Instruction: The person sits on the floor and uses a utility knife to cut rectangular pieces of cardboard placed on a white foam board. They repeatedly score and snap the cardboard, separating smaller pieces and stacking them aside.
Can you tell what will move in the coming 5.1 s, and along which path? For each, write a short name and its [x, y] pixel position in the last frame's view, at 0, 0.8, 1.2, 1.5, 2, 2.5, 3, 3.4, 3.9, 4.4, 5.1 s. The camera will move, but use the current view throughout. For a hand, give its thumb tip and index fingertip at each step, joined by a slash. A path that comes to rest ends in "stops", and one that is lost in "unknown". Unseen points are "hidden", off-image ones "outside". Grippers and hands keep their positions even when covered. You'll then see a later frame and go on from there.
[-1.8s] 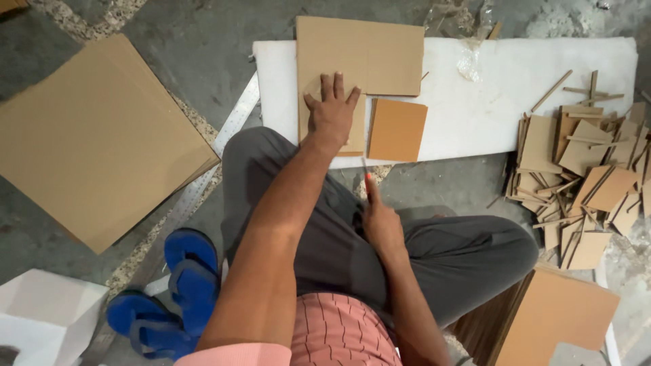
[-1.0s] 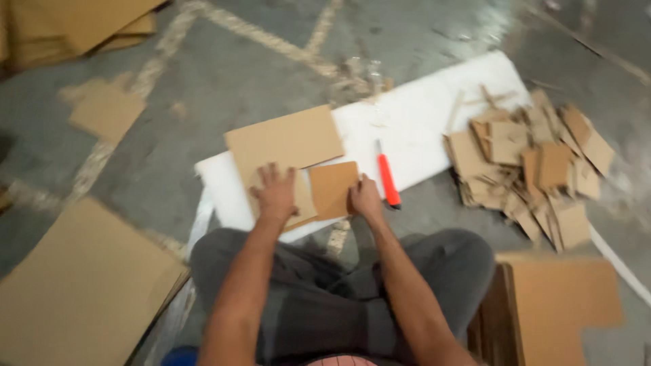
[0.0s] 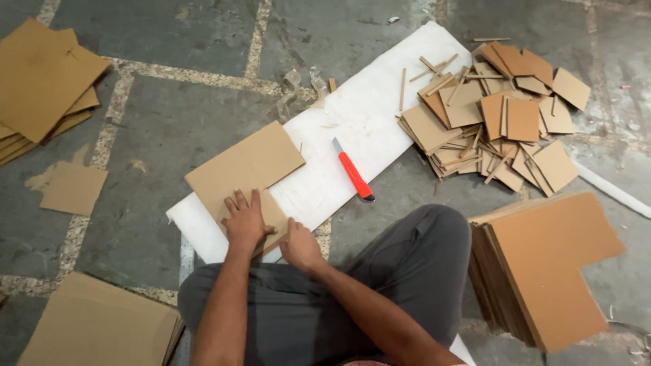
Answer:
L-shaped cardboard stack: [244, 183] [202, 145] [155, 102] [177, 106] [199, 97] [196, 95] [201, 97] [186, 94] [148, 95] [161, 108] [177, 119]
left hand: [276, 231]/[254, 189] [232, 181]/[190, 154] [151, 117]/[126, 90] [180, 109]/[169, 102] [181, 110]/[165, 104] [180, 109]/[165, 104] [180, 110]/[164, 112] [170, 109]/[157, 109] [136, 115]/[120, 115] [129, 93]/[126, 79] [136, 135]/[128, 130]
right hand: [287, 241]/[295, 221] [263, 147]/[264, 137] [167, 67]/[159, 58] [163, 72]/[141, 72] [239, 94]/[235, 83] [233, 96]/[234, 89] [236, 97]/[235, 92] [224, 96]/[223, 90] [194, 76]/[186, 15] [213, 94]/[211, 87] [241, 113]/[239, 107]

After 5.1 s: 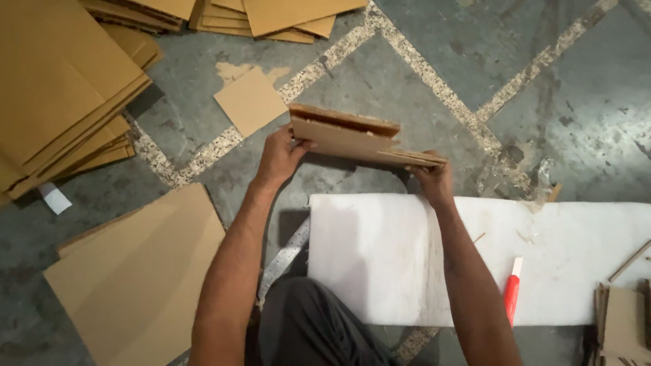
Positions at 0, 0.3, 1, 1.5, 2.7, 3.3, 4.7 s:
L-shaped cardboard stack: [354, 140] [353, 134] [357, 119] [364, 148] [365, 143] [369, 133] [388, 132]
left hand: [313, 142]/[308, 130] [311, 142]/[309, 130] [319, 132]/[310, 120] [327, 169]/[320, 175] [345, 155]/[331, 134] [342, 128]/[343, 131] [338, 141]/[337, 142]
right hand: [409, 167]/[414, 161] [409, 165]/[416, 159] [411, 155]/[417, 142] [411, 173]/[406, 155] [408, 132]/[412, 119] [407, 126]/[416, 113] [417, 148]/[419, 140]

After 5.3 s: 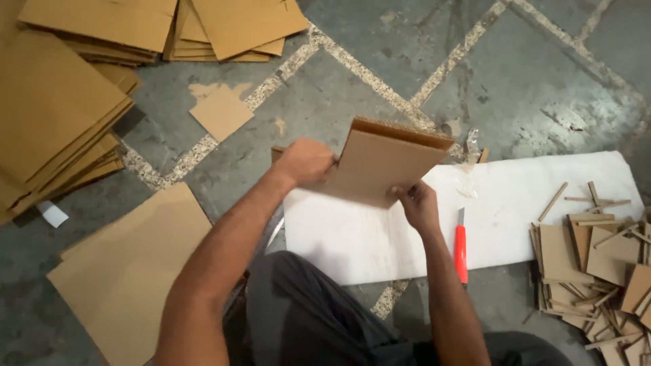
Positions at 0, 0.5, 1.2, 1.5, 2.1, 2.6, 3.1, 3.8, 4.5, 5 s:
L-shaped cardboard stack: [368, 168] [355, 140] [357, 138] [359, 138] [355, 188] [331, 223] [320, 223] [324, 216] [326, 216] [327, 211]
red utility knife: [461, 249] [461, 249] [461, 249] [461, 249] [461, 249] [461, 249] [461, 249] [461, 249] [436, 251] [394, 233]
left hand: [322, 176]/[323, 169] [321, 142]/[319, 145] [325, 138]/[328, 140] [327, 138]/[324, 142] [306, 177]/[308, 172] [348, 238]/[360, 216] [359, 267]/[368, 232] [359, 255]/[373, 223] [366, 266]/[375, 223] [366, 245]/[378, 220]
right hand: [395, 188]/[395, 183] [384, 147]/[386, 141] [381, 150]/[385, 147] [381, 154]/[383, 147] [394, 210]/[392, 205] [355, 258]/[357, 252] [344, 256]/[339, 255] [356, 274]/[346, 273] [430, 268]/[440, 254] [391, 254]/[399, 228]

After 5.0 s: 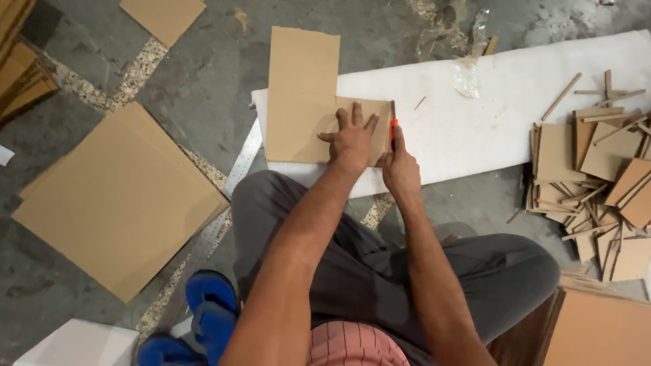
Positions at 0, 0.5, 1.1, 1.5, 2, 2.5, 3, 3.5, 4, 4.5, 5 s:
L-shaped cardboard stack: [315, 110] [316, 105] [320, 102] [326, 108] [333, 113] [335, 113] [335, 111] [333, 113] [326, 121] [321, 117] [320, 114]
red utility knife: [394, 127] [395, 125] [407, 120] [409, 122] [415, 125] [420, 125] [419, 121] [417, 119] [411, 126] [407, 132] [403, 128]
left hand: [362, 145]/[375, 115] [368, 136]/[377, 111] [382, 138]/[376, 111] [273, 122]/[271, 117] [276, 134]/[280, 135] [280, 133]/[283, 138] [279, 133]/[283, 137] [283, 136]/[282, 132] [372, 164]/[380, 117] [371, 139]/[383, 111] [372, 137]/[386, 108]
right hand: [391, 152]/[400, 122] [393, 150]/[404, 120] [391, 137]/[403, 136] [392, 139]/[403, 138] [398, 142]/[406, 142] [400, 140]/[409, 137] [400, 140]/[409, 138] [400, 142]/[412, 136] [392, 146]/[405, 141] [404, 160]/[415, 133] [401, 155]/[406, 125]

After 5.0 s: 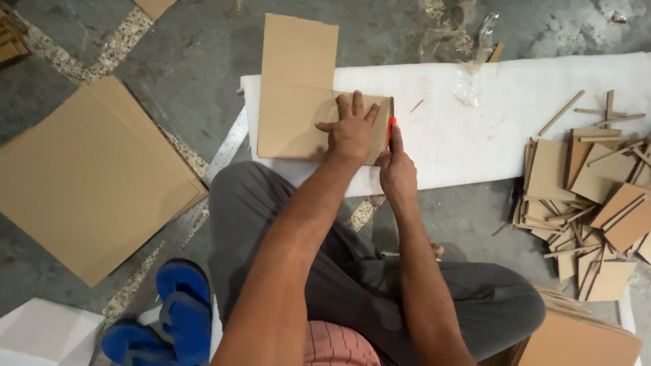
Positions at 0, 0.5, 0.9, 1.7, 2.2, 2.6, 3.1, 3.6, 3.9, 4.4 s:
red utility knife: [393, 126] [389, 131] [386, 159] [399, 175] [390, 122] [390, 118] [386, 182] [396, 191] [399, 166] [410, 157]
right hand: [388, 153]/[397, 123] [390, 160]/[395, 127] [385, 189]/[393, 154] [394, 205]/[408, 173] [388, 155]/[396, 119] [391, 145]/[396, 113] [387, 215]/[391, 178] [392, 224]/[401, 189] [397, 189]/[407, 156] [402, 180]/[423, 150]

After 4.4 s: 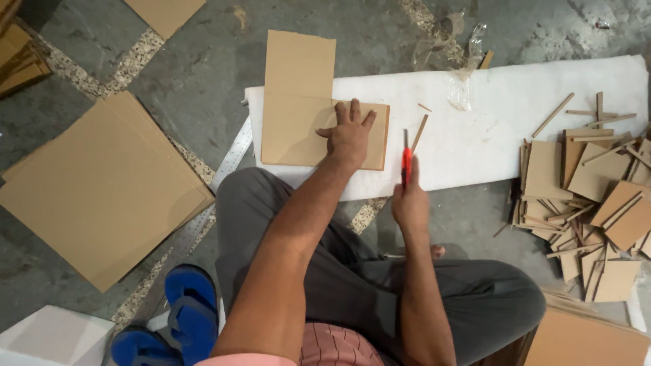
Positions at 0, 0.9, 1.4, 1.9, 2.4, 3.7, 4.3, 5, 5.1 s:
L-shaped cardboard stack: [310, 112] [308, 108] [311, 113] [311, 117] [309, 128] [321, 120] [319, 118] [337, 129] [338, 130]
red utility knife: [407, 160] [386, 122] [385, 199] [421, 182] [371, 220] [388, 227] stops
thin tan cardboard strip: [419, 133] [419, 133] [419, 133] [419, 133] [419, 133] [349, 55] outside hidden hidden
thin brown cardboard strip: [387, 137] [387, 137] [414, 145] [413, 183] [413, 183] hidden hidden hidden hidden
left hand: [358, 140]/[373, 110] [356, 137]/[372, 107] [361, 142]/[374, 112] [361, 154]/[371, 115] [330, 163]/[325, 126] [301, 130]/[269, 107] [299, 132]/[267, 109] [312, 136]/[284, 110] [313, 136]/[285, 111]
right hand: [400, 183]/[419, 154] [394, 154]/[393, 124] [387, 227]/[391, 191] [408, 205]/[431, 184] [374, 226]/[382, 226] [420, 96]/[424, 95] [420, 60]/[422, 61] [399, 169]/[426, 152] [388, 165]/[412, 149]

